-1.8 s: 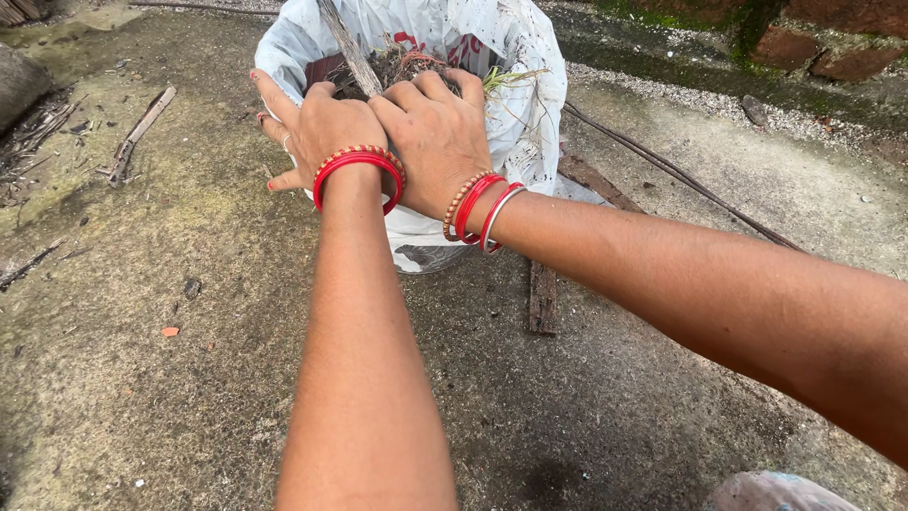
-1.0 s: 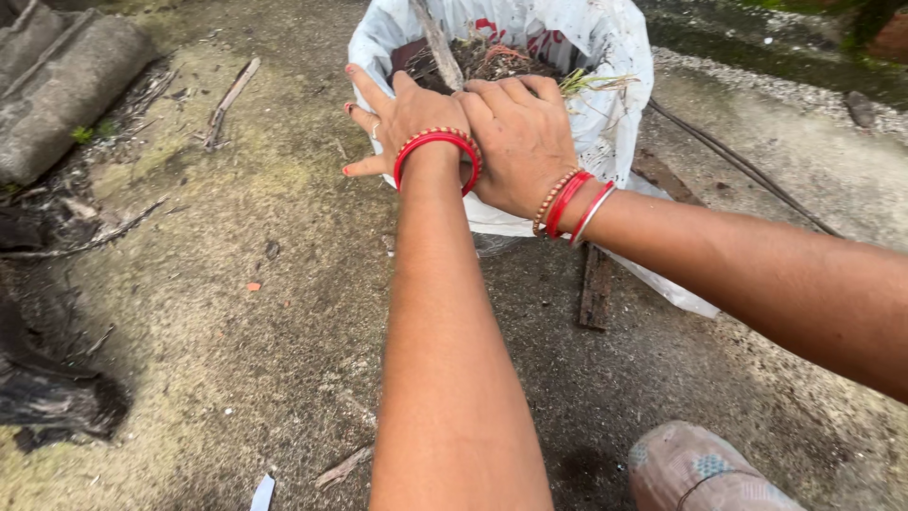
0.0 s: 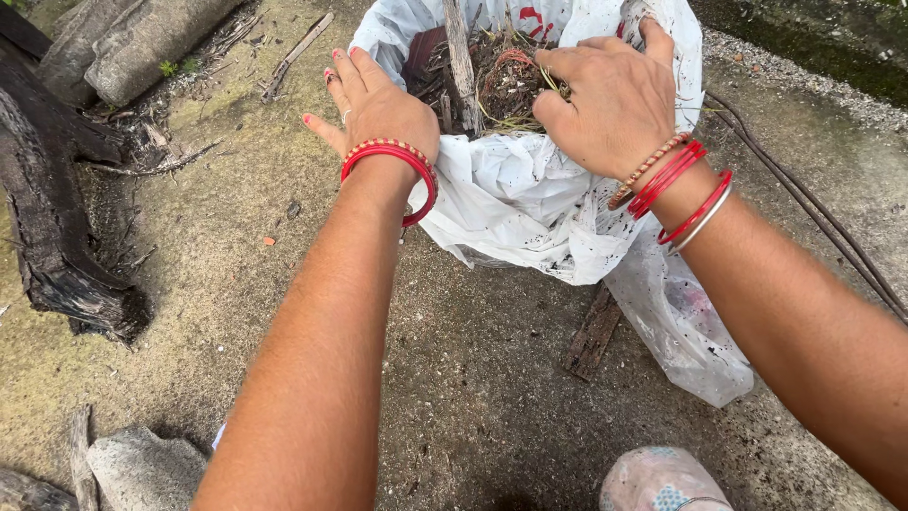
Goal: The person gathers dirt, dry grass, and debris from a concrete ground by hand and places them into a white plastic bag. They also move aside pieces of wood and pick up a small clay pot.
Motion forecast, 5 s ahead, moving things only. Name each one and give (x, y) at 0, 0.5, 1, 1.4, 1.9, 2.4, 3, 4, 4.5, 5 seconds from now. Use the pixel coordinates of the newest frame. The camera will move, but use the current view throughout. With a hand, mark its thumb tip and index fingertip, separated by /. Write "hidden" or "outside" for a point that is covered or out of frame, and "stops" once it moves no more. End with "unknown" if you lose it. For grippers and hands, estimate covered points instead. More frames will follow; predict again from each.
bin lined with white plastic bag: (525, 121) (533, 118) (517, 101) (448, 81) (447, 81) (348, 43) stops
left hand: (406, 116)/(344, 47) (419, 122)/(355, 51) (418, 114)/(342, 46) (383, 110)/(318, 87) (380, 100)/(351, 55) (229, 66)/(230, 75) (255, 131)/(246, 140) (189, 132)/(211, 151) (204, 160)/(179, 133) (222, 164)/(209, 125)
right hand: (555, 100)/(543, 62) (558, 111)/(543, 68) (582, 99)/(586, 18) (490, 217)/(604, 140) (459, 222)/(540, 174) (386, 147)/(458, 91) (372, 195)/(409, 143) (201, 188)/(206, 165) (230, 166)/(239, 136) (227, 152)/(232, 131)

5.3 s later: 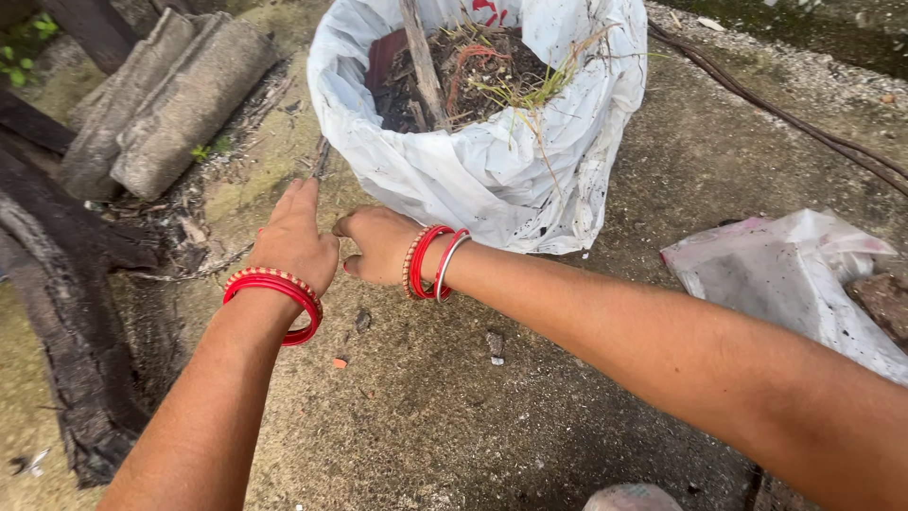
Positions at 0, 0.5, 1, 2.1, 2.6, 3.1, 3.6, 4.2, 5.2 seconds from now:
bin lined with white plastic bag: (475, 114) (475, 114) (475, 114) (442, 92) (469, 107) (414, 76) (397, 60) (384, 57) (384, 57)
left hand: (336, 234)/(314, 177) (353, 220)/(325, 176) (279, 108)/(303, 111) (414, 130)/(341, 150) (405, 129)/(341, 129) (339, 40)/(327, 39) outside/(295, 25) (268, 208)/(221, 196) (287, 231)/(267, 211)
right hand: (354, 267)/(344, 236) (398, 276)/(371, 246) (365, 263)/(354, 241) (434, 205)/(508, 129) (469, 245)/(520, 200) (426, 178)/(511, 121) (417, 153)/(478, 96) (344, 249)/(334, 195) (294, 213)/(264, 180)

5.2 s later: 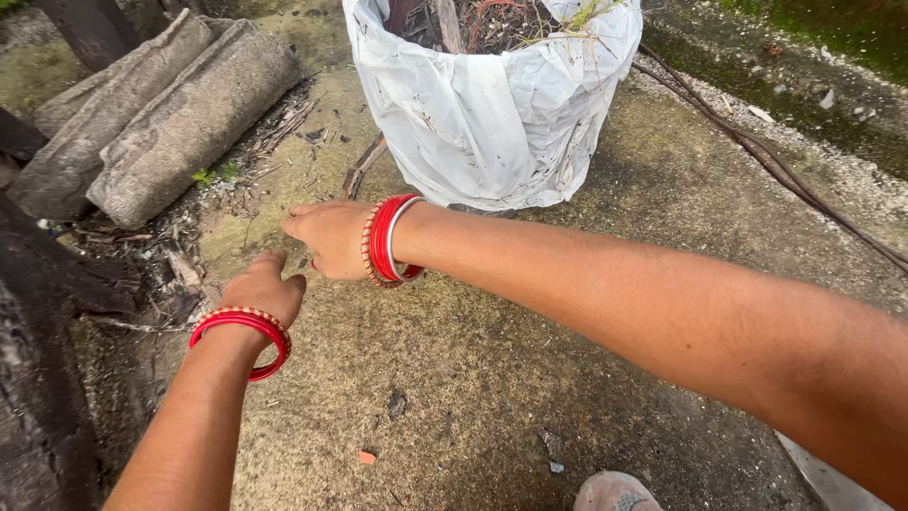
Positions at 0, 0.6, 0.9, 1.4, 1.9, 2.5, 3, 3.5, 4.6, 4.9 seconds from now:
left hand: (303, 278)/(280, 248) (322, 248)/(295, 229) (313, 251)/(305, 242) (279, 290)/(279, 271) (240, 338)/(190, 286) (271, 324)/(232, 277) (243, 329)/(210, 282) (210, 329)/(181, 280) (255, 285)/(227, 258) (239, 284)/(203, 257)
right hand: (318, 264)/(286, 218) (330, 246)/(305, 205) (322, 253)/(302, 233) (300, 307)/(282, 278) (324, 361)/(263, 306) (346, 367)/(283, 309) (347, 363)/(291, 305) (351, 363)/(293, 306) (349, 373)/(296, 314) (294, 313)/(305, 243)

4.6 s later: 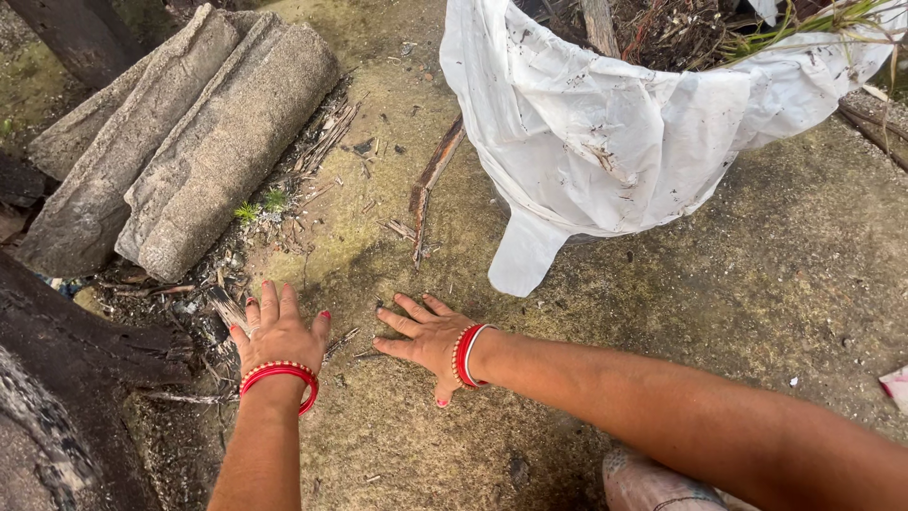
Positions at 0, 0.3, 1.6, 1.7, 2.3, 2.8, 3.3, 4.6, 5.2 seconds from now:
pile of dirt and wood chips: (224, 309) (224, 309) (237, 280) (244, 277) (286, 275) (300, 292) (312, 296) (293, 314) (321, 248)
left hand: (323, 313)/(283, 283) (303, 312)/(255, 284) (274, 286)/(208, 284) (283, 281)/(214, 282) (303, 286)/(241, 280) (301, 300)/(274, 279) (276, 256)/(214, 274) (321, 233)/(281, 220) (300, 240)/(254, 239)
right hand: (448, 408)/(375, 343) (376, 344)/(380, 262) (348, 334)/(313, 286) (347, 334)/(312, 287) (344, 334)/(313, 287) (346, 333)/(319, 287) (346, 331)/(320, 286) (342, 328)/(320, 279) (343, 330)/(323, 285)

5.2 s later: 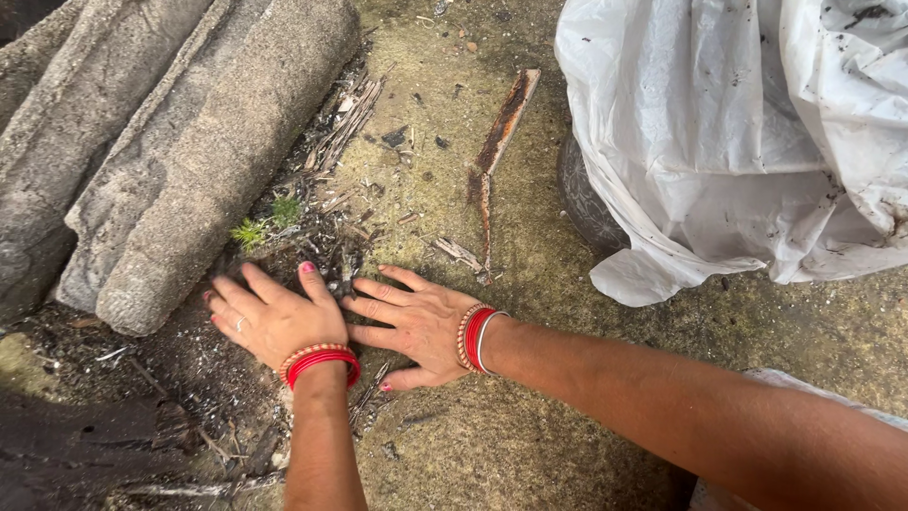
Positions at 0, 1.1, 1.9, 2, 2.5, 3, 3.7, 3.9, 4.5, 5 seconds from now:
pile of dirt and wood chips: (338, 277) (334, 314) (305, 364) (312, 340) (350, 300) (356, 261) (364, 240) stops
left hand: (305, 265)/(238, 264) (316, 315)/(290, 286) (224, 441)/(189, 419) (232, 441)/(196, 420) (268, 436)/(227, 414) (319, 428)/(269, 404) (334, 333)/(250, 314) (325, 301)/(243, 281) (331, 299)/(256, 279) (342, 304)/(279, 270)
right hand: (382, 392)/(345, 328) (379, 371)/(357, 314) (301, 495)/(267, 459) (298, 458)/(253, 416) outside/(318, 489) (326, 384)/(297, 323) (387, 392)/(396, 303) (389, 388)/(398, 299) stops

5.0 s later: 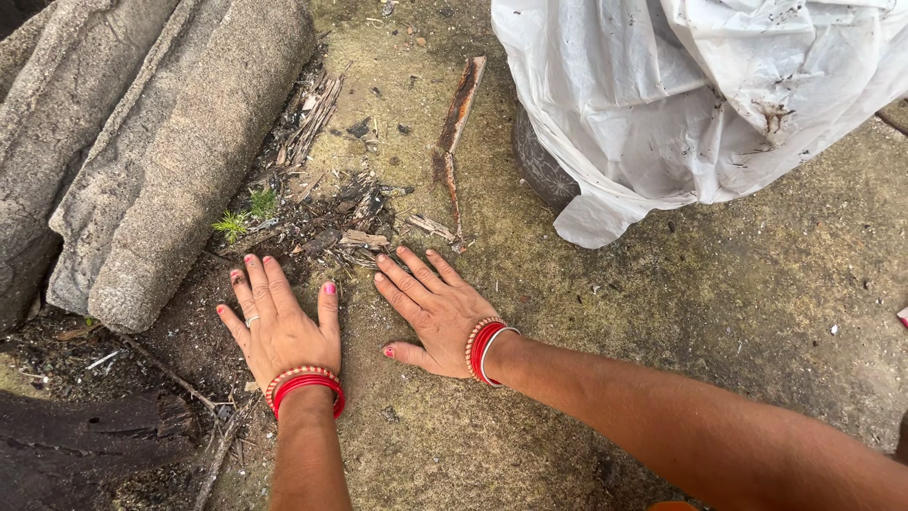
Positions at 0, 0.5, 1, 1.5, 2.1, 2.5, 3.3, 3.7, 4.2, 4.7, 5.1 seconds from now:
pile of dirt and wood chips: (345, 220) (345, 220) (307, 232) (269, 229) (331, 273) (342, 293) (363, 295) (363, 295) (362, 298) (369, 311) (369, 309)
small green weed: (247, 216) (247, 216) (247, 216) (251, 225) (325, 310) stops
left hand: (327, 282)/(261, 256) (300, 279)/(226, 265) (311, 273)/(233, 259) (313, 273)/(229, 259) (304, 282)/(217, 265) (311, 278)/(217, 264) (303, 280)/(216, 267) (312, 278)/(222, 265) (308, 279)/(219, 267) (307, 277)/(215, 269) (312, 283)/(216, 271)
right hand: (385, 351)/(381, 274) (366, 321)/(408, 236) (263, 222)/(286, 117) (260, 258)/(255, 211) (302, 265)/(275, 209) (232, 262)/(246, 195) (314, 253)/(290, 219) (231, 254)/(251, 185) (261, 280)/(249, 260) (239, 298)/(211, 273) (273, 263)/(263, 257)

